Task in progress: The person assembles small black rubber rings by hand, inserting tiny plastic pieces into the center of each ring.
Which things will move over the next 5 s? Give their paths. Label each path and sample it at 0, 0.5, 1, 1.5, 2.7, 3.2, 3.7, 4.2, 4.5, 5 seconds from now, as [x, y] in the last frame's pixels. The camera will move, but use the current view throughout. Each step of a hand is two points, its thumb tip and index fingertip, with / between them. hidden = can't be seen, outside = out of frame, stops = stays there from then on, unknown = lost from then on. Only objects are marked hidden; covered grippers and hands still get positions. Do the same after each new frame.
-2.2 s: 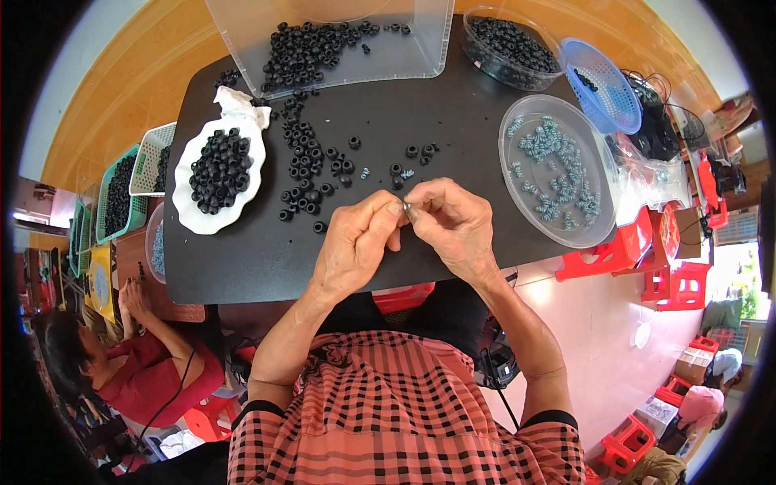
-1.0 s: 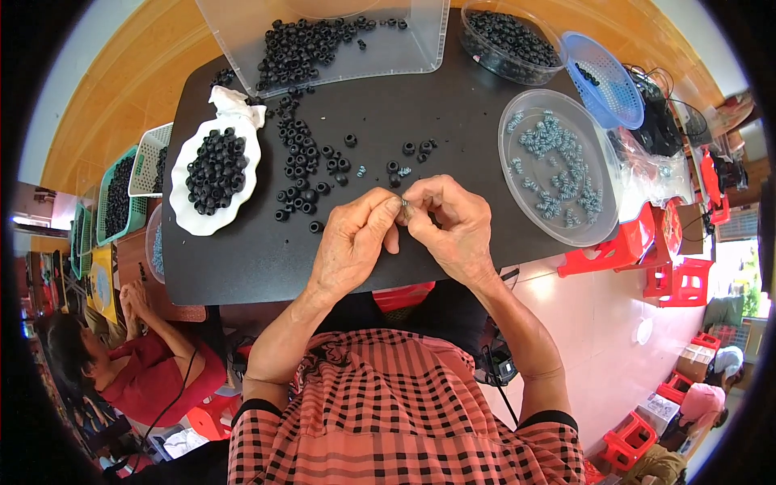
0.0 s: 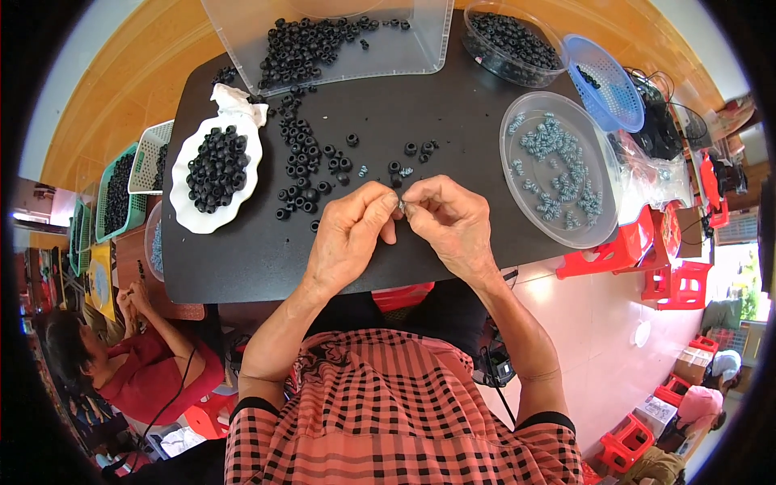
left hand: [391, 199]/[393, 209] [395, 204]/[398, 192] [396, 213]/[400, 205] [395, 197]/[399, 210] [398, 213]/[402, 198] [395, 211]/[398, 207] [396, 213]/[400, 198] stops

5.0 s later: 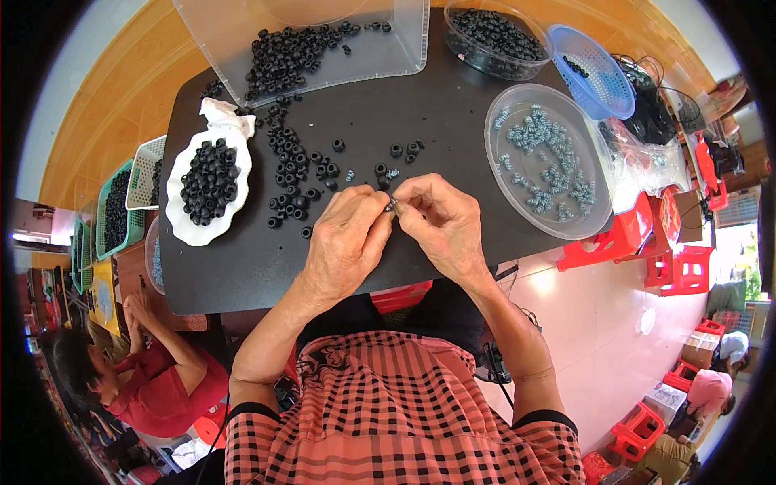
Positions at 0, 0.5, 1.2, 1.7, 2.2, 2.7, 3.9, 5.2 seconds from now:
left hand: [385, 215]/[385, 200] [383, 215]/[384, 215] [382, 201]/[385, 194] [389, 212]/[389, 193] [385, 217]/[385, 199] [382, 214]/[386, 204] [377, 196]/[385, 207] [385, 209]/[394, 216]

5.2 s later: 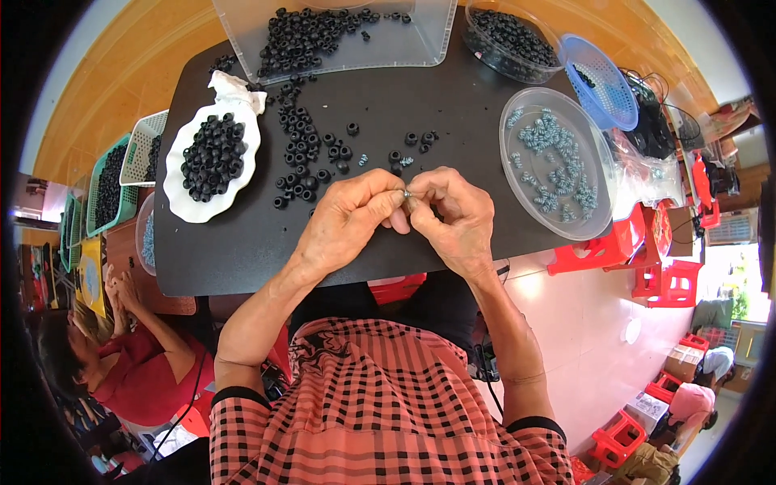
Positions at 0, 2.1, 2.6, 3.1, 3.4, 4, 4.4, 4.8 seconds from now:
left hand: [397, 196]/[406, 203] [399, 198]/[395, 213] [399, 201]/[407, 183] [401, 194]/[403, 189] [403, 198]/[407, 181] [401, 194]/[403, 183] [405, 192]/[405, 193] [403, 189]/[406, 197]

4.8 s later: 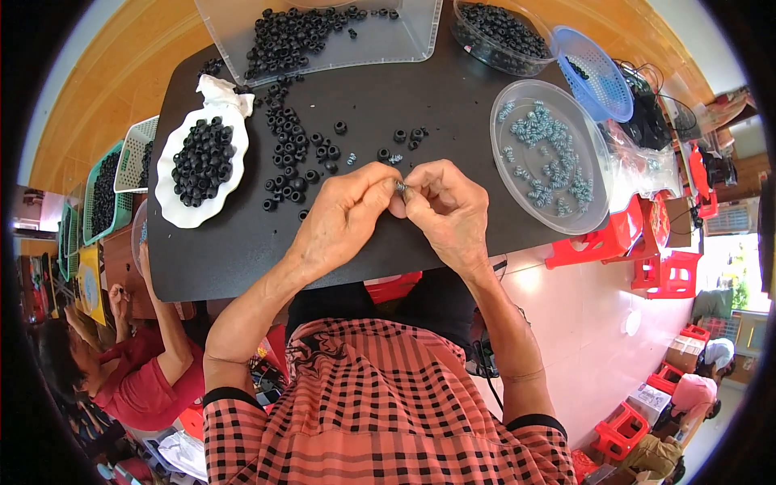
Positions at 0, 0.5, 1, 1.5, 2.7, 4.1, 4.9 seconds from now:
left hand: [394, 187]/[397, 196] [387, 196]/[385, 196] [387, 198]/[402, 173] [392, 193]/[390, 193] [392, 195]/[395, 192] [388, 197]/[392, 185] [393, 198]/[398, 179]

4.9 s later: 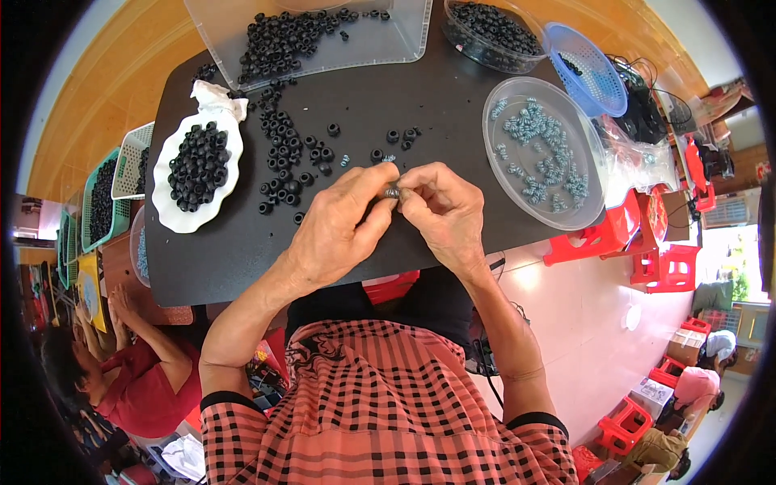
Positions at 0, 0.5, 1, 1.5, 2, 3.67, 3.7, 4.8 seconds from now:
tangled small blue springs: [393, 193] [397, 196] [392, 193] [395, 192] [396, 188] [424, 185] stops
left hand: [388, 197]/[392, 179] [379, 205]/[390, 183] [385, 202]/[384, 205] [384, 197]/[390, 183] [384, 180]/[385, 203] [415, 192]/[415, 186] [417, 193]/[417, 181] [419, 177]/[424, 186]
right hand: [403, 197]/[403, 188] [403, 199]/[400, 188] [400, 199]/[401, 192] [404, 196]/[405, 192] [403, 197]/[406, 193] [429, 190]/[426, 182] [430, 189]/[428, 182] [434, 187]/[435, 181]

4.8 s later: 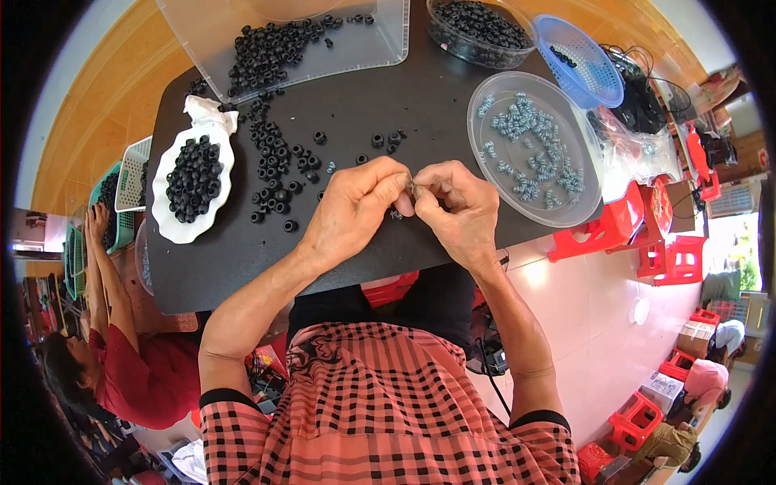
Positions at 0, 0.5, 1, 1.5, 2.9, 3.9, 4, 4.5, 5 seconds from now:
tangled small blue springs: [411, 186] [411, 186] [415, 174] [389, 178] [393, 182] [391, 175] [395, 178] stops
left hand: [402, 180]/[409, 188] [397, 164]/[399, 184] [382, 163]/[388, 156] [350, 163]/[357, 151] [382, 189]/[389, 169] [384, 184]/[389, 176] [386, 188]/[390, 174] [382, 192]/[391, 169] [391, 183]/[394, 194]
right hand: [419, 190]/[419, 183] [423, 190]/[421, 182] [430, 179]/[429, 167] [449, 192]/[448, 180] [403, 187]/[400, 178] [410, 179]/[405, 168] [407, 181]/[403, 171] [406, 187]/[401, 181] [410, 185]/[408, 181]

